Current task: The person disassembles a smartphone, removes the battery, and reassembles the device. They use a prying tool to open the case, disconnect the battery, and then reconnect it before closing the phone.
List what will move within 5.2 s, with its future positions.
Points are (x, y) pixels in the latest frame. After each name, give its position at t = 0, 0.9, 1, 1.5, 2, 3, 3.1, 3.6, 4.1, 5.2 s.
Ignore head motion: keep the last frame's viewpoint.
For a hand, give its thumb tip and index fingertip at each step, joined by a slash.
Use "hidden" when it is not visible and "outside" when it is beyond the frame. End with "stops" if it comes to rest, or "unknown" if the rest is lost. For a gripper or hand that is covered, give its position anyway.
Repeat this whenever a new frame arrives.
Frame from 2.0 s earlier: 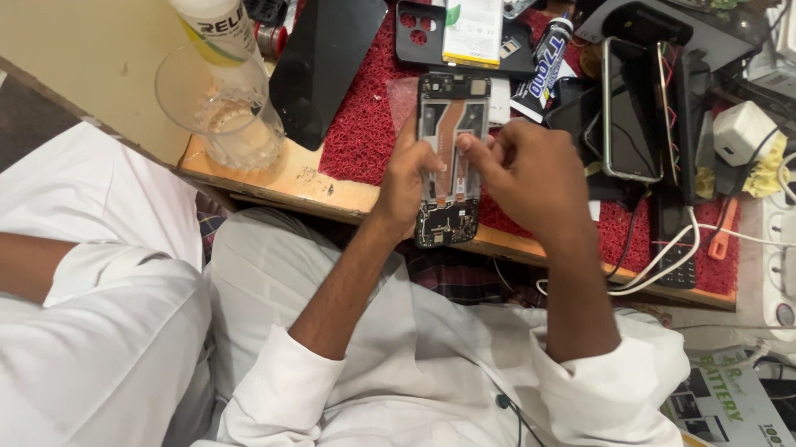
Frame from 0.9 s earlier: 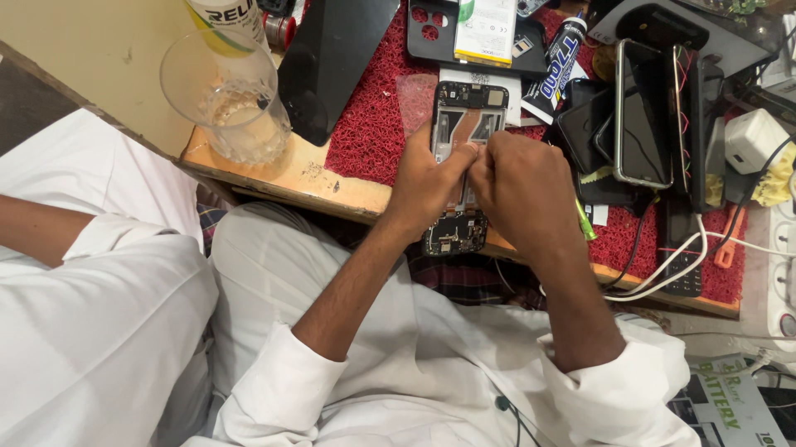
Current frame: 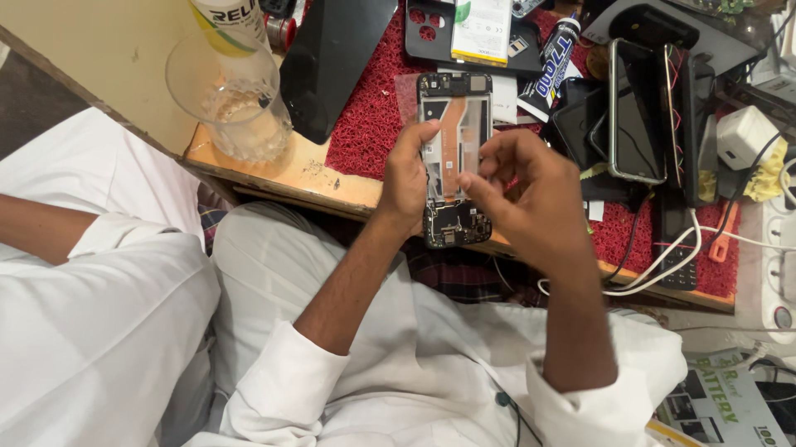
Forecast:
opened smartphone: (456, 160) (449, 159) (454, 150) (518, 158) (528, 165) (520, 161) (519, 161) (522, 160) (522, 161) (524, 148)
left hand: (430, 122)/(467, 121) (440, 137)/(471, 100) (443, 134)/(470, 91) (483, 164)/(470, 128) (516, 189)/(517, 179) (509, 189)/(502, 171) stops
right hand: (465, 175)/(481, 161) (518, 192)/(530, 171) (499, 205)/(511, 172) (543, 187)/(587, 116) (548, 155)/(583, 87) (523, 146)/(533, 131) (523, 148)/(536, 132) (521, 159)/(542, 140) (523, 155)/(535, 145) (527, 173)/(532, 167)

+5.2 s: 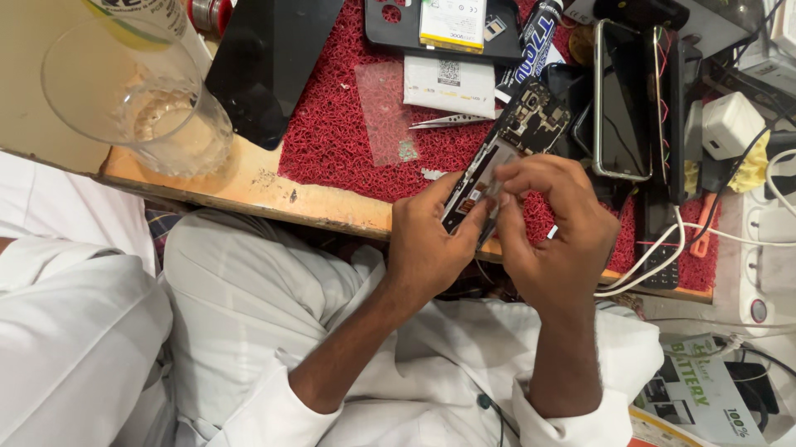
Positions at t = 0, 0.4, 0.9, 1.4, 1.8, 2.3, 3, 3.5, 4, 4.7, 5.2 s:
opened smartphone: (504, 161) (505, 164) (503, 160) (499, 161) (485, 163) (496, 125) (484, 131) (489, 131) (474, 127) (499, 121) (515, 115)
left hand: (488, 203)/(482, 183) (483, 208)/(481, 182) (484, 213)/(481, 175) (484, 235)/(483, 162) (423, 139)/(499, 137) (443, 97)/(517, 97) (430, 109)/(501, 96) (460, 125)/(457, 64) (472, 126)/(466, 76) (516, 126)/(488, 72) (540, 124)/(510, 72)
right hand: (507, 192)/(513, 188) (491, 199)/(495, 174) (492, 217)/(491, 188) (481, 215)/(489, 198) (481, 211)/(493, 196) (493, 169)/(518, 135) (478, 209)/(532, 170) (470, 219)/(503, 175) (473, 203)/(487, 172) (503, 196)/(504, 162) (519, 193)/(516, 160)

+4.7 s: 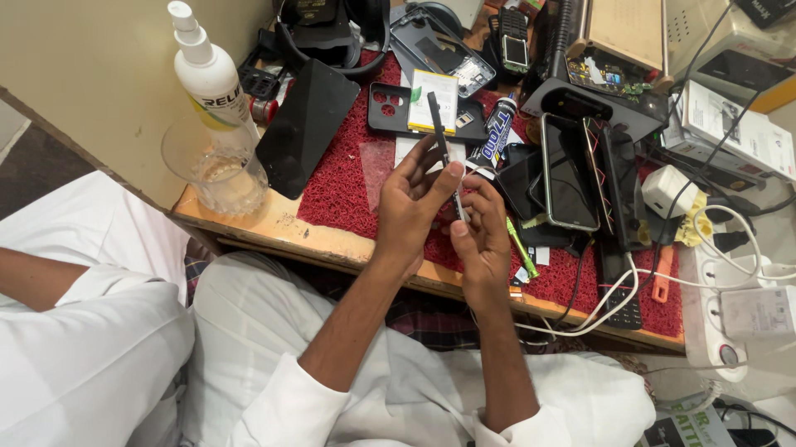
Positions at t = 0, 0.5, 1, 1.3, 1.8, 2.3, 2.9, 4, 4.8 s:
opened smartphone: (448, 168) (459, 164) (461, 162) (462, 162) (460, 161) (461, 157) (462, 161) stops
left hand: (455, 168)/(442, 137) (469, 165)/(456, 136) (476, 163)/(460, 134) (484, 159)/(466, 134) (483, 157)/(432, 128) (475, 162)/(446, 135) (460, 208)/(440, 139) (471, 212)/(444, 152) (466, 213)/(444, 154)
right hand: (455, 223)/(456, 199) (468, 222)/(466, 198) (474, 219)/(469, 196) (476, 218)/(472, 191) (477, 215)/(471, 187) (477, 213)/(467, 189) (471, 221)/(467, 201) (465, 229)/(466, 203) (464, 230)/(466, 205)

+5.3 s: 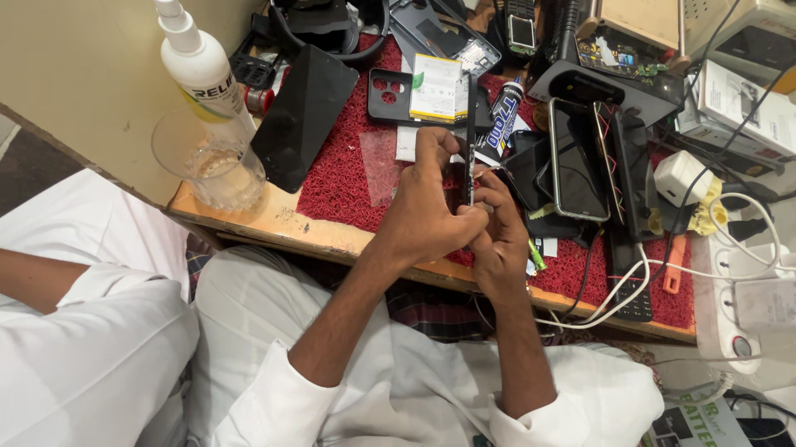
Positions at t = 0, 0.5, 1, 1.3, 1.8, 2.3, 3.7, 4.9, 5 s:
opened smartphone: (466, 151) (478, 142) (470, 144) (472, 146) (470, 146) (470, 146) (450, 160) (366, 168) (369, 172)
left hand: (471, 204)/(448, 144) (483, 189)/(446, 118) (478, 188)/(439, 127) (479, 186)/(442, 128) (478, 185)/(441, 127) (479, 185)/(444, 126) (437, 206)/(453, 128) (375, 193)/(358, 150) (377, 194)/(360, 151)
right hand: (468, 220)/(471, 196) (480, 218)/(480, 187) (479, 212)/(477, 172) (482, 209)/(480, 169) (481, 207)/(474, 176) (481, 205)/(475, 168) (450, 242)/(467, 214) (441, 224)/(438, 199) (439, 225)/(439, 207)

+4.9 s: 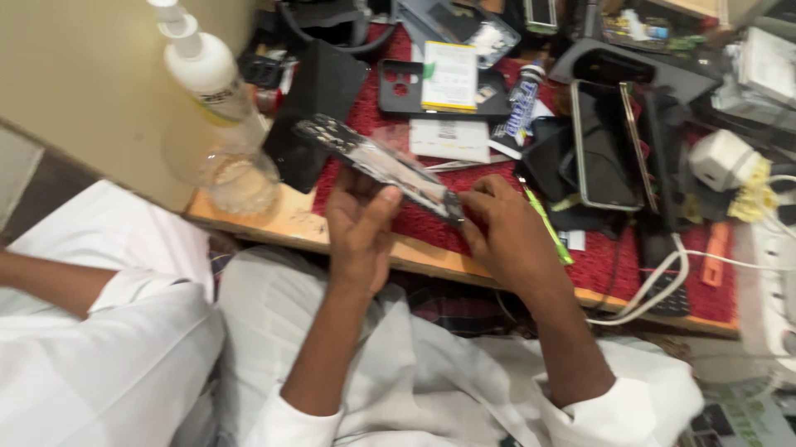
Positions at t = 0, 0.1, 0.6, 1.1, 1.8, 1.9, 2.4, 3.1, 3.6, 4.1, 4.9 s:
opened smartphone: (383, 168) (386, 171) (423, 195) (439, 208) (445, 205) (444, 204) (448, 189) (444, 197) (444, 200) (446, 197) (448, 195)
small metal prying blade: hidden hidden (538, 160) (536, 148) (521, 149) (521, 146) (514, 132) (508, 145) (508, 145) (517, 142) (512, 135)
left hand: (394, 194)/(374, 149) (396, 195)/(376, 150) (439, 233)/(402, 167) (438, 234)/(438, 205) (456, 250)/(467, 202) (452, 248)/(463, 207) (426, 193)/(463, 167) (459, 179)/(455, 136) (457, 238)/(463, 204) (454, 234)/(472, 197) (460, 206)/(469, 193)
right hand: (462, 222)/(458, 197) (460, 223)/(460, 204) (528, 171)/(530, 174) (527, 156)/(527, 160) (513, 164)/(515, 168) (514, 162)/(515, 167) (510, 149)/(514, 155) (504, 165)/(508, 165) (504, 164)/(509, 166) (512, 160)/(513, 164) (510, 153)/(513, 157)

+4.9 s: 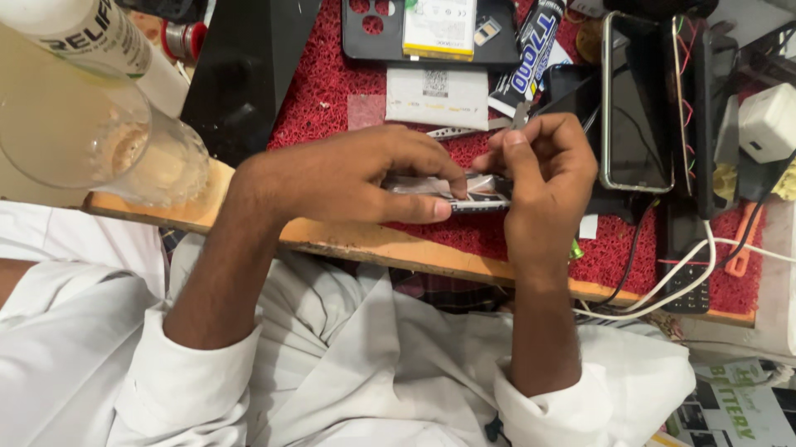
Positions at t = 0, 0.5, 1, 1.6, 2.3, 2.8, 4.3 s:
opened smartphone: (429, 194) (439, 194) (437, 189) (431, 205) (390, 256) (407, 235) (462, 170)
small metal prying blade: (520, 117) (537, 130) (518, 168) (527, 169) (510, 154) (506, 145) (506, 145)
left hand: (444, 218)/(458, 191) (447, 209)/(458, 181) (446, 201)/(458, 182) (438, 254)/(466, 180) (395, 303)/(405, 241) (399, 278)/(418, 209) (448, 176)/(435, 117)
right hand: (513, 135)/(517, 140) (532, 154)/(545, 144) (517, 178)/(510, 168) (529, 176)/(526, 166) (495, 205)/(500, 192) (452, 262)/(442, 249) (466, 210)/(483, 198)

